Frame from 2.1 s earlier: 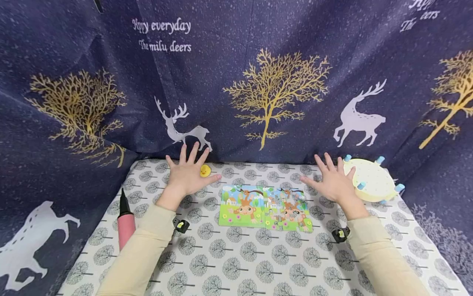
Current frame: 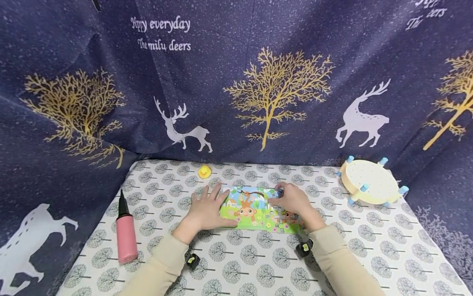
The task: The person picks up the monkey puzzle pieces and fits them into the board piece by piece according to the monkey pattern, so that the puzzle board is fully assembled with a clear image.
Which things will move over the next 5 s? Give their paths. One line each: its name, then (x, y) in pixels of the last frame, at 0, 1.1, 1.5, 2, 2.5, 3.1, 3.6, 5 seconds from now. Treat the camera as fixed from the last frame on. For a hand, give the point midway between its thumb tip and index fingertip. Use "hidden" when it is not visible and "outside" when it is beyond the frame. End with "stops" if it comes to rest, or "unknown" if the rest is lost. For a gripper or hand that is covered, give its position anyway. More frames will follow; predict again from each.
blue sky and leaves corner puzzle piece: (271, 194) (272, 194) (273, 193) (272, 195) (266, 193) (243, 194) (234, 193) (232, 191)
right hand: (271, 197) (272, 195) (272, 192) (274, 190) (269, 188) (247, 190) (236, 190) (261, 186)

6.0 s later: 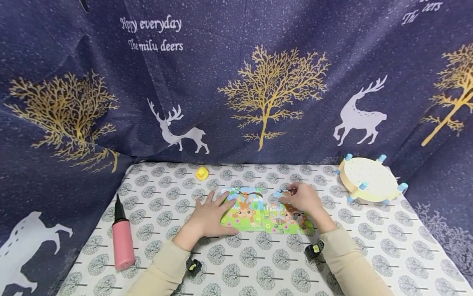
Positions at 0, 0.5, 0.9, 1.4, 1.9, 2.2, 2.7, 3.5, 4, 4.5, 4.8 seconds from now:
branch and small monkey edge puzzle piece: (285, 195) (284, 195) (284, 195) (283, 194) (282, 194) (282, 194) (282, 194) (282, 193) (266, 193) (247, 194) (243, 195)
right hand: (283, 195) (283, 196) (283, 194) (282, 194) (284, 193) (285, 193) (285, 191) (286, 189) (269, 190) (252, 192) (248, 193)

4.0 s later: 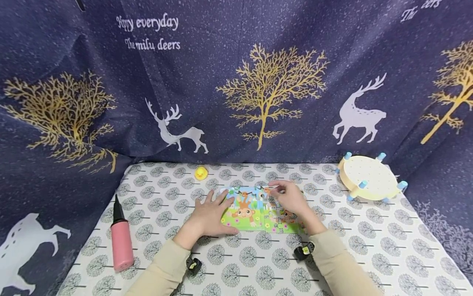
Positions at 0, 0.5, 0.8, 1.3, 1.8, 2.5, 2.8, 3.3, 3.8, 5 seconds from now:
branch and small monkey edge puzzle piece: (265, 192) (246, 194) (242, 194) stops
right hand: (268, 190) (251, 191) (247, 192) (248, 194) (249, 193) (276, 190) (289, 189) (302, 190) (298, 194) (302, 192)

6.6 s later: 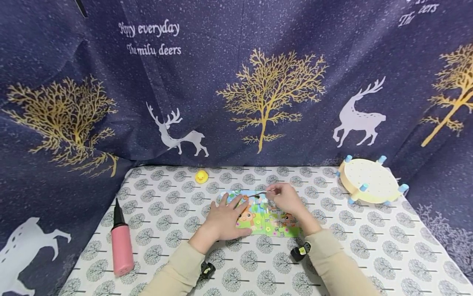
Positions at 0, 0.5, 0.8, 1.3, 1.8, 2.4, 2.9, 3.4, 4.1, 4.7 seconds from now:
right hand: (265, 194) (257, 195) (256, 195) (258, 195) (268, 200) (273, 213) (273, 215) (274, 214) (275, 214) (277, 210)

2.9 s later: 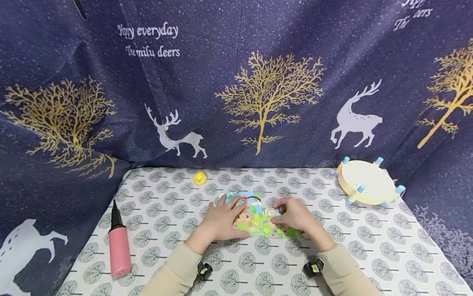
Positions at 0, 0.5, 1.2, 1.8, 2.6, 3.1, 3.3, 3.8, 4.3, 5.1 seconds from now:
white house edge puzzle piece: (273, 213) (273, 213) (272, 213) (272, 212) (249, 209) (231, 211) stops
left hand: (247, 219) (234, 217) (226, 217) stops
right hand: (271, 216) (272, 215) (273, 215) (275, 211) (254, 208) (237, 212) (234, 212) (233, 212) (249, 203) (286, 211)

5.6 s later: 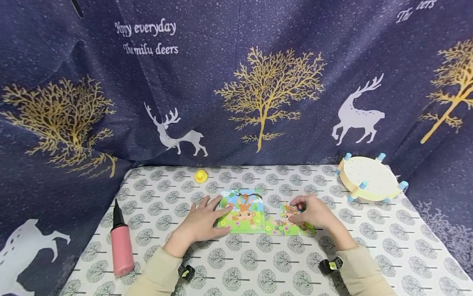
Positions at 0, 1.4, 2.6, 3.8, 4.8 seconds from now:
orange animal head puzzle piece: (290, 211) (290, 211) (288, 211) (244, 210) (243, 212)
right hand: (289, 214) (287, 215) (287, 207) (246, 207) (245, 206)

